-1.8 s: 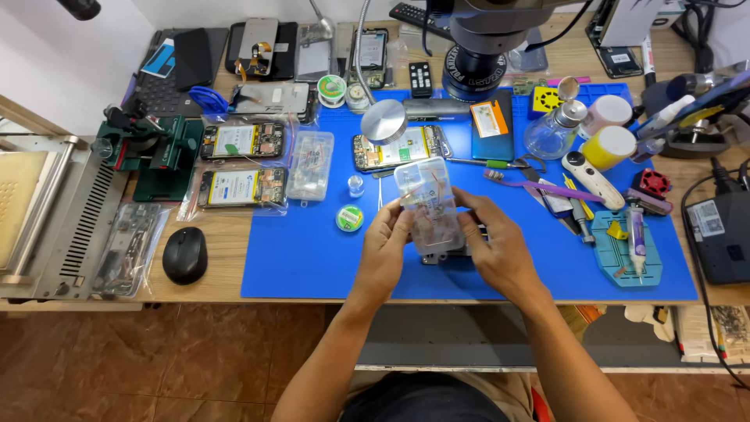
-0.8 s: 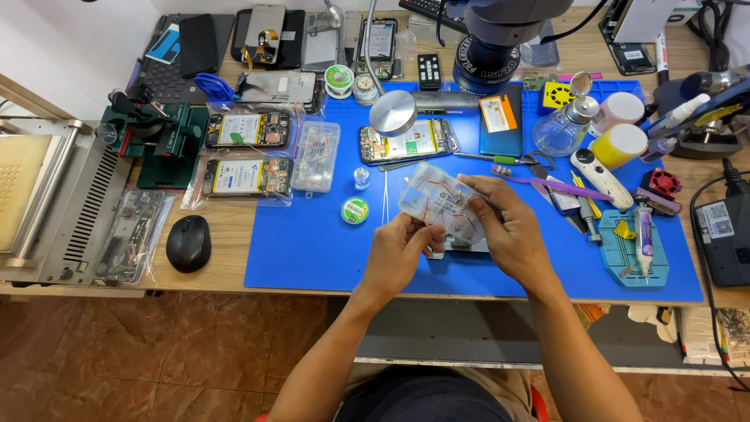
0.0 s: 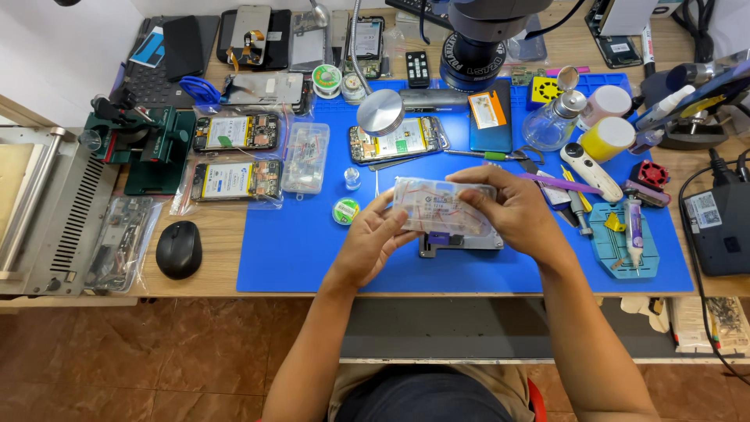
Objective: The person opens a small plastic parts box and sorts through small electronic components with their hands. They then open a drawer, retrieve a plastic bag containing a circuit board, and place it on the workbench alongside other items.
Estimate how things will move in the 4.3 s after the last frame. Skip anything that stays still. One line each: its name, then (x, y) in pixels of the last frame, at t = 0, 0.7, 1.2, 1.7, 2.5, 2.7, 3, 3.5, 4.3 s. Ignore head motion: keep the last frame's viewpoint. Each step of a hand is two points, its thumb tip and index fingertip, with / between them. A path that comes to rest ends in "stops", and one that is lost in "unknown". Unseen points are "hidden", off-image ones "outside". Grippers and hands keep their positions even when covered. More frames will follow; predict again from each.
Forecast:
clear plastic parts box with blue latch: (443, 207) (436, 209) (432, 215) (429, 209) (419, 213) (418, 211) (421, 210) stops
left hand: (405, 212)/(409, 187) (418, 235)/(396, 179) (418, 242)/(382, 165) (416, 235)/(374, 162) (408, 230)/(389, 176) (401, 227)/(376, 178) (411, 227)/(380, 174) (432, 225)/(426, 196) (411, 210)/(418, 208)
right hand: (460, 191)/(451, 178) (468, 204)/(462, 184) (483, 155)/(487, 139) (433, 206)/(439, 187) (426, 201)/(424, 194) (442, 192)/(434, 186) (442, 201)/(446, 199) (447, 189)/(448, 189) (445, 184)/(442, 181)

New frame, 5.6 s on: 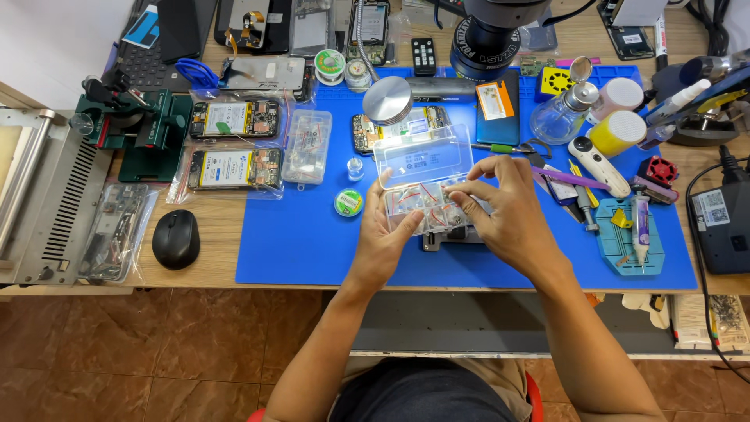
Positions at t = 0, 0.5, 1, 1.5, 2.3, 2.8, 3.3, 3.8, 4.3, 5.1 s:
clear plastic parts box with blue latch: (430, 204) (432, 205) (434, 204) (434, 201) (432, 203) (431, 202) (435, 205) (437, 208) (432, 204) (440, 217)
right hand: (454, 192)/(454, 195) (487, 191)/(491, 183) (475, 204)/(479, 200) (476, 208)/(474, 201) (467, 217)/(471, 210) (466, 203)/(466, 201) (445, 212)/(438, 210) (447, 208)/(447, 213) (453, 218)/(456, 220) (470, 222)/(487, 167)

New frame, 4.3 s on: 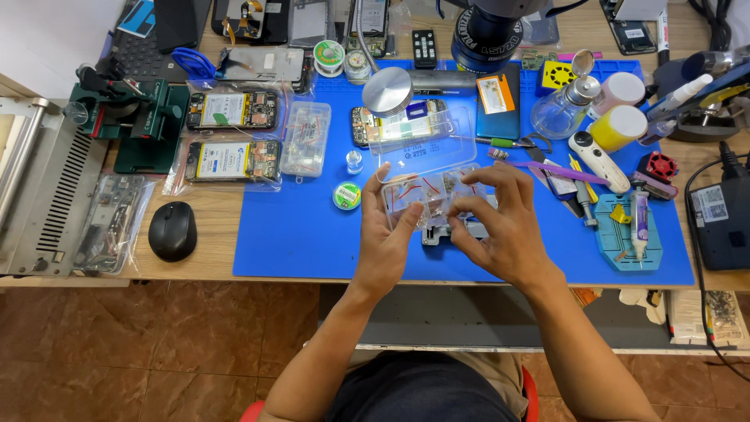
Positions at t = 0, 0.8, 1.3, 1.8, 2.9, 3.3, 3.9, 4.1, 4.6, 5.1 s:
clear plastic parts box with blue latch: (431, 197) (439, 210) (440, 222) (352, 193) (290, 218) stops
clear plastic parts box with blue latch: (306, 138) (306, 138) (306, 138) (306, 138) (302, 124) (379, 185) (463, 197) (462, 193) (457, 205) (469, 224)
left hand: (415, 205)/(388, 166) (415, 212)/(386, 172) (407, 239)/(401, 183) (346, 209)/(314, 179) (322, 148)/(280, 139) (408, 231)/(349, 182) (450, 208)/(446, 234) (447, 201)/(440, 236) (429, 223)/(412, 168) (436, 252)/(409, 168)
right hand: (452, 211)/(455, 213) (470, 216)/(487, 160) (480, 253)/(465, 210) (430, 211)/(440, 156) (547, 173)/(549, 152) (464, 222)/(459, 189) (491, 184)/(476, 167) (492, 180)/(477, 159) (474, 227)/(467, 173) (528, 144)/(490, 150)

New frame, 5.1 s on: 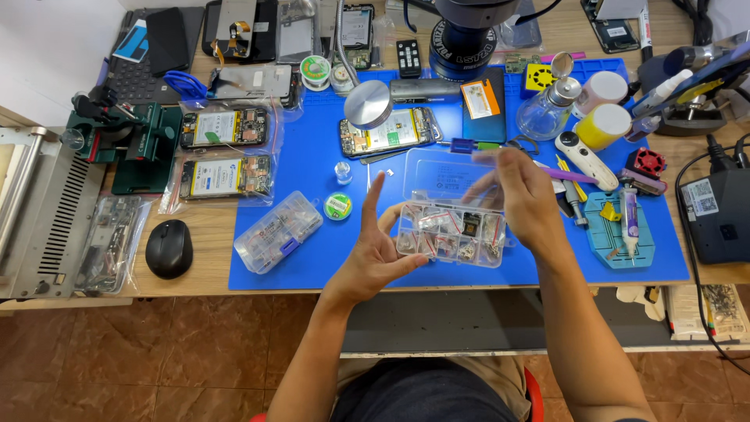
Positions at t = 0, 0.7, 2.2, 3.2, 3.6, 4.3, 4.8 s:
clear plastic parts box with blue latch: (451, 231) (426, 205) (426, 213) (421, 215) (421, 217) (417, 211) (418, 211)
left hand: (421, 260)/(392, 178) (408, 237)/(374, 170) (421, 235)/(397, 177) (395, 211)/(394, 189) (387, 209)/(389, 185) (380, 212)/(382, 187) (381, 213)/(383, 188)
right hand: (505, 150)/(471, 156) (504, 173)/(499, 173) (418, 190)/(414, 191) (437, 202)/(445, 208) (435, 202)/(442, 207) (449, 216)/(454, 191) (464, 195)/(464, 192)

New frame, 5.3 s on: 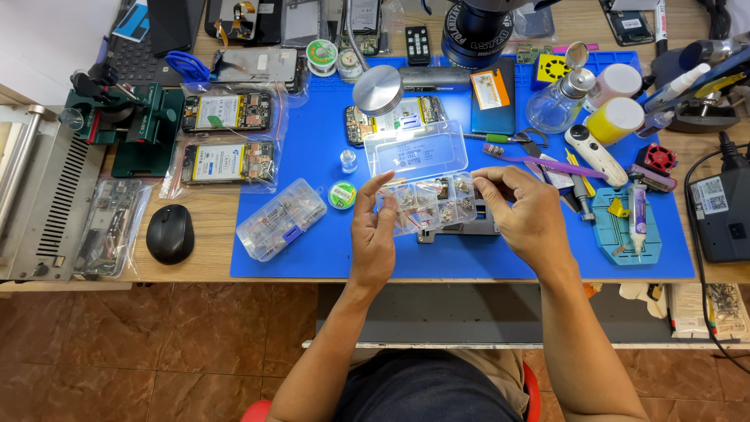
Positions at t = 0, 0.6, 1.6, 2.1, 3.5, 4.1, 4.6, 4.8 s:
left hand: (390, 203)/(393, 177) (384, 201)/(385, 175) (388, 199)/(387, 172) (396, 199)/(396, 171) (381, 206)/(392, 172) (401, 218)/(393, 172) stops
right hand: (480, 179)/(476, 179) (459, 194)/(456, 182) (439, 218)/(435, 212) (419, 220)/(417, 214) (438, 201)/(431, 192) (429, 206)/(425, 191) (415, 206)/(416, 190) (425, 211)/(416, 186)

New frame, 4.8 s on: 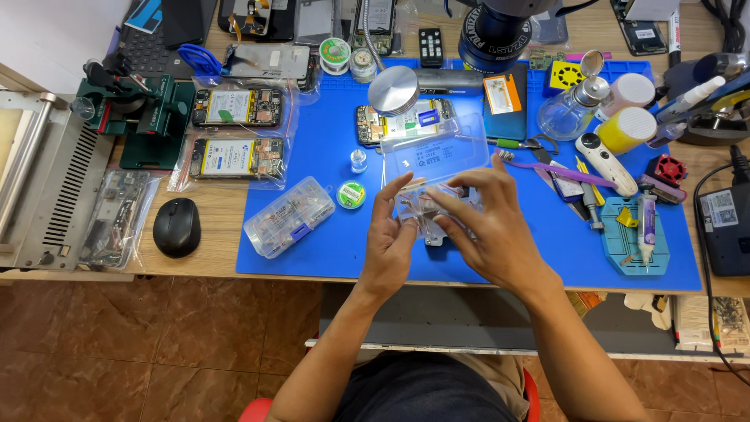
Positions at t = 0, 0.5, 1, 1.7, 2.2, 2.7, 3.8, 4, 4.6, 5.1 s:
tiny clear bag of components: hidden (480, 181) (486, 195) (493, 191) (505, 184) (485, 195) hidden hidden hidden hidden
left hand: (412, 220)/(410, 168) (432, 221)/(399, 172) (429, 221)/(410, 173) (426, 222)/(412, 176) (427, 221)/(412, 175) (427, 217)/(409, 172) (428, 209)/(403, 165) stops
right hand: (437, 213)/(428, 188) (504, 203)/(504, 188) (486, 208)/(504, 185) (509, 191)/(514, 192) (516, 184)/(514, 189) (488, 196)/(490, 199) (489, 200)/(490, 205) (487, 196)/(488, 202) (473, 211)/(472, 208) (451, 218)/(456, 201)

